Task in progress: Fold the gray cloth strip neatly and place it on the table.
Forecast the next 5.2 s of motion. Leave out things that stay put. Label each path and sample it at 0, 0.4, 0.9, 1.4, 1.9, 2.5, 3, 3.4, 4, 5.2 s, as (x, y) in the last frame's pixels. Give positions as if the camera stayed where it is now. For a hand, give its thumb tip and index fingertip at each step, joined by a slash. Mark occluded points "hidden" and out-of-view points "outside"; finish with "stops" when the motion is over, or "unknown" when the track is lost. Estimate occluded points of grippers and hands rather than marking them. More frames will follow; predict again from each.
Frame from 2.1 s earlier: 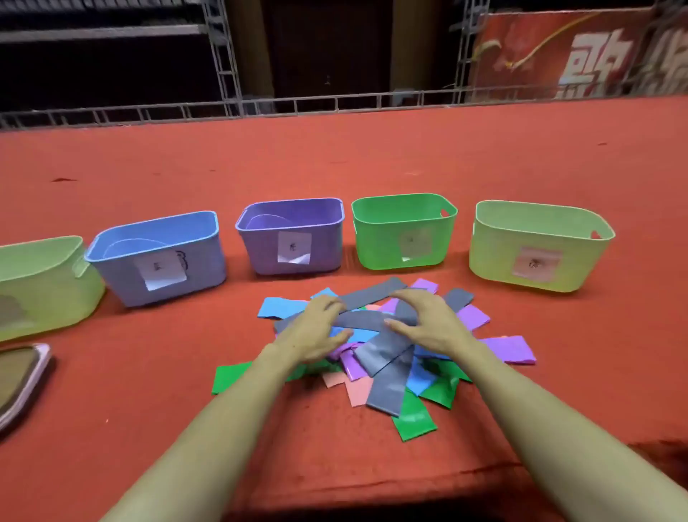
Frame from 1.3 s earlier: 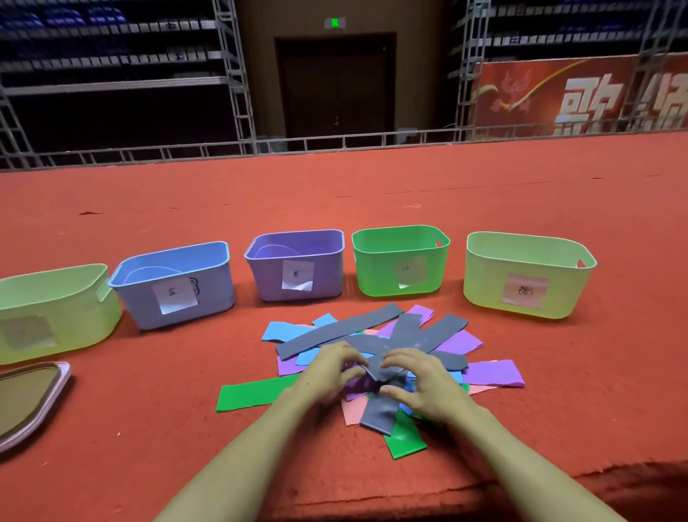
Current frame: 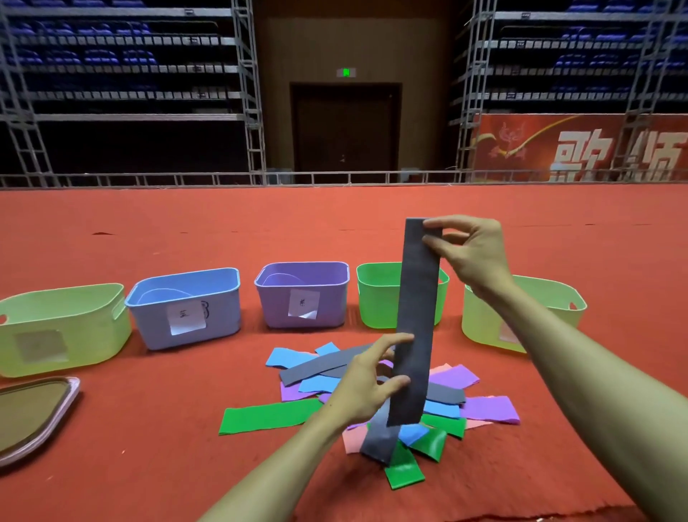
gray cloth strip: (415, 321) (420, 356) (410, 392) (405, 403) (404, 402) (398, 386) (387, 378) (389, 377) (388, 364) (420, 337)
gray cloth strip: (328, 364) (328, 364) (328, 364) (343, 343) (342, 347) (343, 332) (358, 339) (361, 360) hidden hidden
left hand: (405, 378)/(413, 338) (400, 433)/(410, 390) (371, 416)/(371, 397) (297, 370)/(295, 370) (291, 370)/(297, 356) (331, 305)/(328, 300) (344, 285)/(359, 279) (346, 284)/(365, 277) (367, 275)/(376, 267) (400, 417)/(403, 358)
right hand: (426, 239)/(424, 220) (436, 273)/(432, 259) (420, 323)/(417, 313) (403, 344)/(398, 332) (395, 340)/(390, 330) (387, 307)/(384, 303) (378, 290)/(375, 287) (382, 287)/(378, 283) (389, 288)/(383, 270) (436, 251)/(435, 238)

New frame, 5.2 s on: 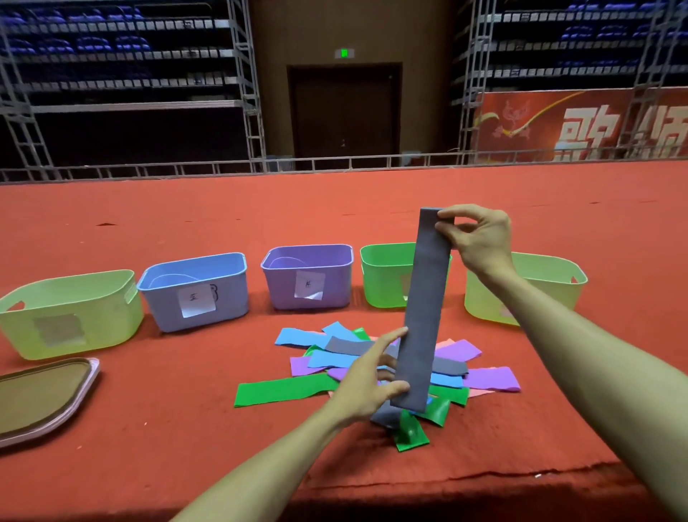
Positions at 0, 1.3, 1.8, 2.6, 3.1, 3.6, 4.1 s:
gray cloth strip: (424, 310) (428, 374) (428, 381) (419, 364) (410, 352) stops
gray cloth strip: (355, 348) (355, 348) (391, 336) (390, 316) (391, 279) hidden hidden
left hand: (405, 385)/(408, 331) (338, 349)/(337, 349) (336, 348)/(332, 338) (342, 304)/(345, 295) (375, 263)/(369, 257) (377, 260)/(377, 250) (394, 269)/(387, 250)
right hand: (438, 227)/(437, 215) (437, 311)/(433, 298) (429, 319)/(423, 306) (429, 293)/(427, 277) (411, 268)/(403, 263) (410, 262)/(403, 259) (409, 269)/(403, 257)

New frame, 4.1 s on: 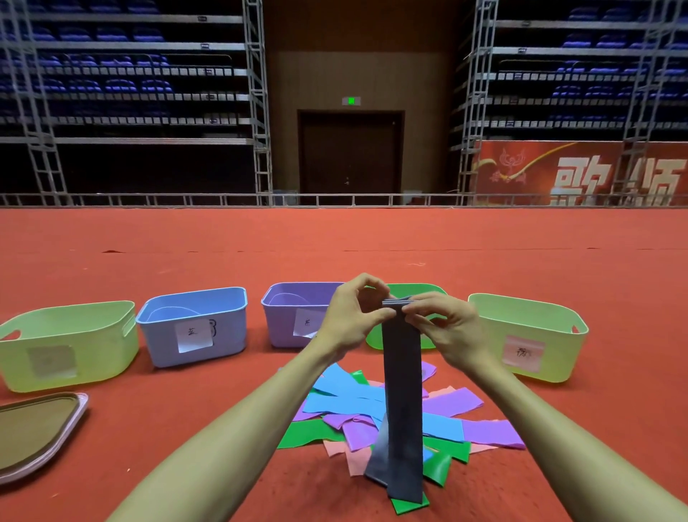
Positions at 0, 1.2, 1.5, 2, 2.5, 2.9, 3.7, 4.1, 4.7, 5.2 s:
gray cloth strip: (404, 398) (421, 347) (435, 344) (431, 413) (433, 424) (436, 439) (437, 432) (433, 429) (411, 413) (411, 412)
gray cloth strip: (380, 452) (380, 452) (380, 452) (380, 452) (380, 452) (380, 452) (404, 406) (408, 387) (390, 411) (388, 424)
left hand: (393, 314)/(387, 295) (406, 382)/(419, 329) (407, 420)/(419, 362) (399, 488)/(414, 428) (400, 449)/(400, 425) (398, 386)/(397, 378) (401, 368)/(402, 362) (396, 342)/(392, 337) (390, 316)/(395, 313) (400, 323)/(397, 314)
right hand: (408, 315)/(402, 303) (438, 268)/(440, 251) (455, 263)/(457, 245) (442, 332)/(441, 316) (446, 346)/(444, 333) (446, 365)/(442, 353) (443, 372)/(440, 359) (440, 356)/(436, 345) (420, 330)/(415, 319) (416, 329)/(413, 314)

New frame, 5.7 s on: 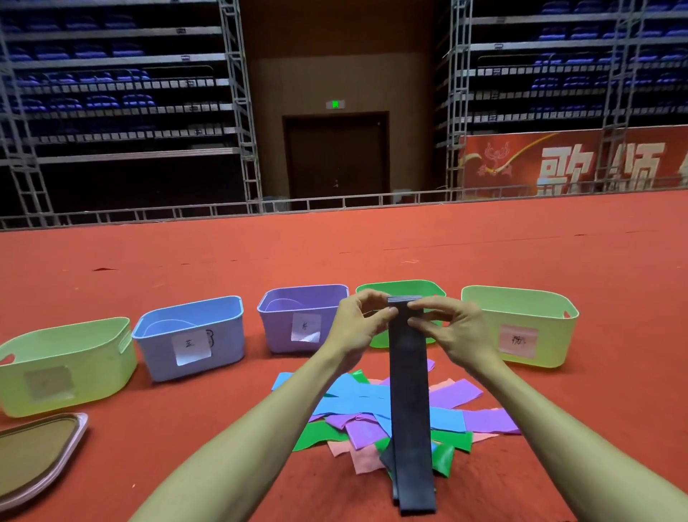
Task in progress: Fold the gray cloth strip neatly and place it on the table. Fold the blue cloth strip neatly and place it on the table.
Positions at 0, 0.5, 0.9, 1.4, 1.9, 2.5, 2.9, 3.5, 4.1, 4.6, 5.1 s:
gray cloth strip: (411, 404) (412, 374) (418, 362) (413, 393) (394, 406) (220, 395) (153, 422) (143, 446) stops
left hand: (396, 311)/(394, 302) (410, 379)/(395, 317) (404, 425)/(412, 368) (400, 474)/(403, 411) (379, 484)/(385, 420) (195, 461)/(206, 404) (126, 482)/(139, 429) (118, 497)/(135, 441) (127, 489)/(146, 436) (211, 445)/(213, 433) (299, 402)/(297, 401)
right hand: (411, 322)/(409, 305) (420, 296)/(421, 276) (430, 280)/(433, 259) (422, 312)/(423, 297) (402, 339)/(402, 317) (244, 337)/(245, 319) (182, 367)/(186, 351) (170, 394)/(179, 379) (168, 392)/(179, 379) (251, 406)/(251, 403) (348, 401)/(349, 400)

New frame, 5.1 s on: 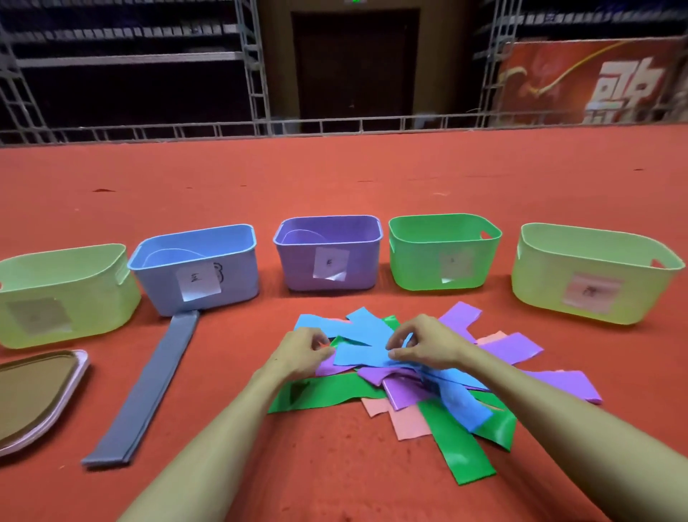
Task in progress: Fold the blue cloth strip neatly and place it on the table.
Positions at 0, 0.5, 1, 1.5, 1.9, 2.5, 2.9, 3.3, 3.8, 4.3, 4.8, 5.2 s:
blue cloth strip: (355, 332) (355, 332) (392, 328) (450, 294) (479, 266) (485, 332) (453, 388) (449, 391) (445, 401) (446, 402) (459, 398) (468, 399)
blue cloth strip: (387, 360) (387, 360) (387, 360) (387, 360) (387, 360) (387, 360) (387, 360) (387, 360) (387, 360) (436, 361) (445, 368) (459, 371)
left hand: (329, 349)/(326, 347) (305, 325)/(295, 336) (341, 289)/(339, 289) (406, 254)/(396, 231) (462, 297)/(474, 251) (441, 434)/(455, 381) (418, 479)/(420, 425) (398, 416)/(397, 401) (350, 355)/(344, 342) (340, 362)/(346, 348) (342, 351)/(352, 332) (346, 347)/(363, 344)
right hand: (390, 353)/(389, 351) (406, 351)/(406, 353) (393, 313)/(386, 301) (428, 246)/(415, 239) (480, 160)/(472, 140) (493, 213)/(487, 194) (472, 296)/(465, 279) (460, 301)/(451, 284) (456, 323)/(448, 307) (454, 330)/(446, 316) (472, 314)/(466, 299) (477, 308)/(472, 296)

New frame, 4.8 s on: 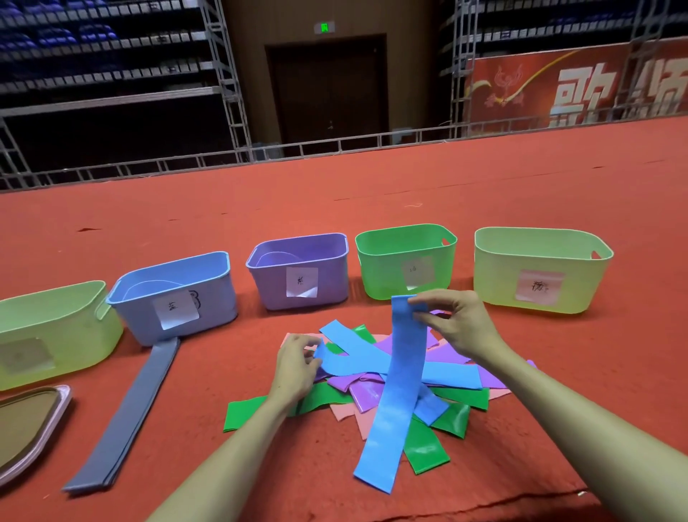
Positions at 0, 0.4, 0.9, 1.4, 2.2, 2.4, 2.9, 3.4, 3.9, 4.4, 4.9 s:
blue cloth strip: (401, 393) (403, 390) (417, 345) (399, 317) (404, 318) (405, 320) (401, 315) (404, 293) (420, 332) (417, 384) (419, 397)
blue cloth strip: (382, 366) (381, 363) (381, 313) (387, 336) hidden hidden hidden hidden hidden hidden hidden
left hand: (310, 363)/(319, 344) (312, 359)/(325, 354) (344, 273)/(335, 268) (364, 241)/(355, 236) (377, 237)/(370, 235) (382, 245)/(370, 235) (374, 233)/(364, 222) (395, 316)/(396, 274) (393, 416)/(398, 363) (398, 463)/(401, 407) (340, 338)/(336, 332)
right hand: (417, 316)/(409, 303) (417, 311)/(410, 299) (404, 257)/(403, 247) (401, 241)/(393, 232) (404, 242)/(395, 232) (403, 245)/(396, 234) (396, 243)/(396, 229) (411, 201)/(411, 179) (432, 230)/(430, 214) (426, 300)/(425, 288) (422, 312)/(419, 301)

